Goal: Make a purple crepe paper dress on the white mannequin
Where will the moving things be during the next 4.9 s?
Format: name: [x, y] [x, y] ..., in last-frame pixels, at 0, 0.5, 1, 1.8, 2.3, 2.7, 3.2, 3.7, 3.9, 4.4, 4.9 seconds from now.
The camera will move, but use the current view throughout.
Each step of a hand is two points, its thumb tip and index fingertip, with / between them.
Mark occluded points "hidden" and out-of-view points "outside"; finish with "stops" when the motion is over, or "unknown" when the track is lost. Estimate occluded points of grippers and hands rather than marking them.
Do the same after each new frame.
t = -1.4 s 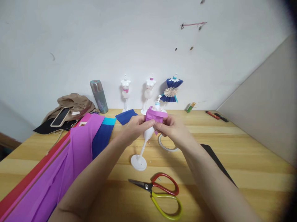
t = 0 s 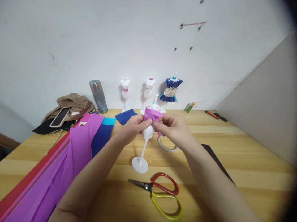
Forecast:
white mini mannequin with blue collar: [148, 131] [150, 131] [151, 131] [151, 132] [151, 131] [151, 132] [146, 128] [140, 129] [139, 131] [147, 131] [145, 127]
purple crepe paper strip: [153, 116] [155, 115] [156, 114] [158, 115] [156, 114] [156, 115] [156, 118] [157, 119] [159, 127] [164, 134] [162, 132]
right hand: [149, 122]/[157, 126] [151, 120]/[159, 126] [152, 119]/[159, 125] [152, 121]/[159, 125] [151, 121]/[163, 125] [150, 123]/[163, 125] [161, 111]/[167, 116] [165, 120]/[157, 119] [166, 120]/[162, 120] [168, 124]/[171, 129] [165, 129]/[163, 130]

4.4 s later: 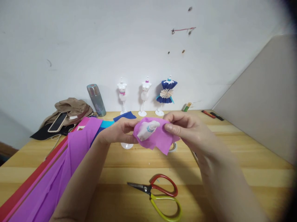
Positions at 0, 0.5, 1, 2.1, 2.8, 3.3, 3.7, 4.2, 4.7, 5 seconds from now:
white mini mannequin with blue collar: [143, 133] [141, 129] [138, 126] [137, 128] [137, 132] [137, 132] [138, 133] [138, 132] [139, 128] [143, 131]
purple crepe paper strip: [158, 136] [156, 134] [153, 133] [147, 129] [149, 128] [151, 127] [152, 124] [153, 126] [147, 116] [146, 115]
left hand: [146, 145]/[150, 136] [143, 142]/[148, 128] [141, 140]/[143, 126] [139, 130]/[141, 117] [141, 131]/[143, 120] [143, 131]/[143, 118] [143, 130]/[143, 121] [142, 128]/[142, 118] [146, 124]/[139, 115] [152, 127]/[142, 118]
right hand: [161, 126]/[165, 130] [158, 130]/[158, 132] [154, 134]/[152, 132] [149, 127]/[143, 124] [149, 129]/[146, 128] [152, 127]/[150, 126] unknown

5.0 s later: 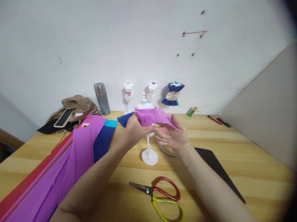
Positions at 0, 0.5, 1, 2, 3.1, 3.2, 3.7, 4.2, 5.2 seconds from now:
white mini mannequin with blue collar: [148, 132] [145, 132] [152, 140] [144, 181] outside [136, 220] [149, 181] [153, 189] [158, 191]
purple crepe paper strip: [153, 117] [148, 116] [153, 120] [152, 158] [137, 192] [140, 186] [156, 164] [162, 169] [163, 165]
left hand: [159, 128]/[149, 119] [155, 123]/[151, 119] [167, 128]/[160, 123] [154, 184]/[149, 161] [133, 203]/[144, 205] [134, 189]/[145, 195] [144, 165]/[160, 174] [155, 185]/[164, 164] [168, 182]/[165, 168]
right hand: [174, 112]/[160, 133] [161, 125]/[156, 131] [154, 127]/[154, 123] [155, 180]/[156, 178] outside outside [168, 192]/[168, 207] [166, 195]/[171, 202] [167, 180]/[172, 190]

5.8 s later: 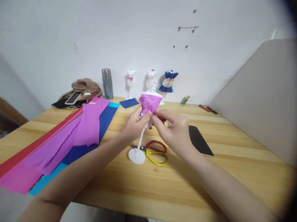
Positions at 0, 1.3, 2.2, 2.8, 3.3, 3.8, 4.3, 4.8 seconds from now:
purple crepe paper strip: [150, 104] [155, 105] [156, 108] [155, 106] [155, 107] [156, 108] [155, 107] [154, 106]
left hand: [156, 111]/[152, 113] [153, 110]/[157, 115] [151, 111]/[157, 120] [154, 111]/[156, 115] [152, 110]/[156, 116] [152, 111]/[156, 118] [153, 112]/[157, 115] [155, 113]/[156, 115]
right hand: [152, 116]/[151, 124] [158, 109]/[163, 117] [160, 112]/[168, 118] [153, 113]/[164, 120] [159, 112]/[165, 117] [160, 112]/[166, 117] [154, 113]/[165, 119] [156, 113]/[161, 119]

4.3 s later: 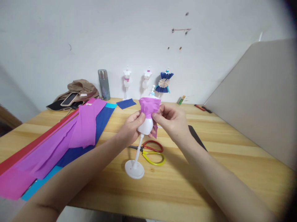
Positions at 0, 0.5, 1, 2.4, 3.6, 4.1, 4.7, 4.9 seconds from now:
left hand: [147, 112]/[152, 115] [149, 113]/[151, 115] [151, 115]/[150, 115] [147, 114]/[148, 116] [143, 115]/[150, 121] [144, 117]/[149, 120] [143, 119]/[153, 128] [142, 119]/[152, 129]
right hand: [149, 113]/[158, 119] [150, 113]/[155, 119] [149, 114]/[153, 120] [149, 112]/[153, 118] [146, 116]/[150, 122] [146, 117]/[154, 124] [145, 115]/[154, 121] [144, 115]/[153, 121]

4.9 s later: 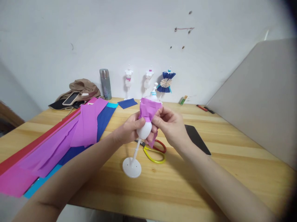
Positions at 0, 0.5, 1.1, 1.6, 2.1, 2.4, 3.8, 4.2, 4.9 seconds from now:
white mini mannequin with blue collar: [144, 129] [143, 128] [147, 125] [147, 124] [149, 125] [149, 125] [146, 123] [133, 122] [129, 132]
purple crepe paper strip: [149, 110] [149, 108] [152, 107] [150, 106] [150, 107] [150, 107] [149, 105] [140, 108] [142, 127]
left hand: [144, 118]/[155, 129] [145, 116]/[154, 118] [150, 119]/[153, 113] [151, 113]/[154, 108] [153, 114]/[154, 110] [153, 114]/[151, 112] [148, 109]/[153, 111] [130, 98]/[145, 113] [126, 109]/[139, 129]
right hand: [146, 115]/[155, 120] [146, 118]/[154, 121] [151, 116]/[155, 118] [153, 111]/[160, 117] [152, 113]/[158, 117] [150, 115]/[158, 117] [155, 109]/[159, 117] [152, 109]/[153, 117] [145, 128]/[141, 127]

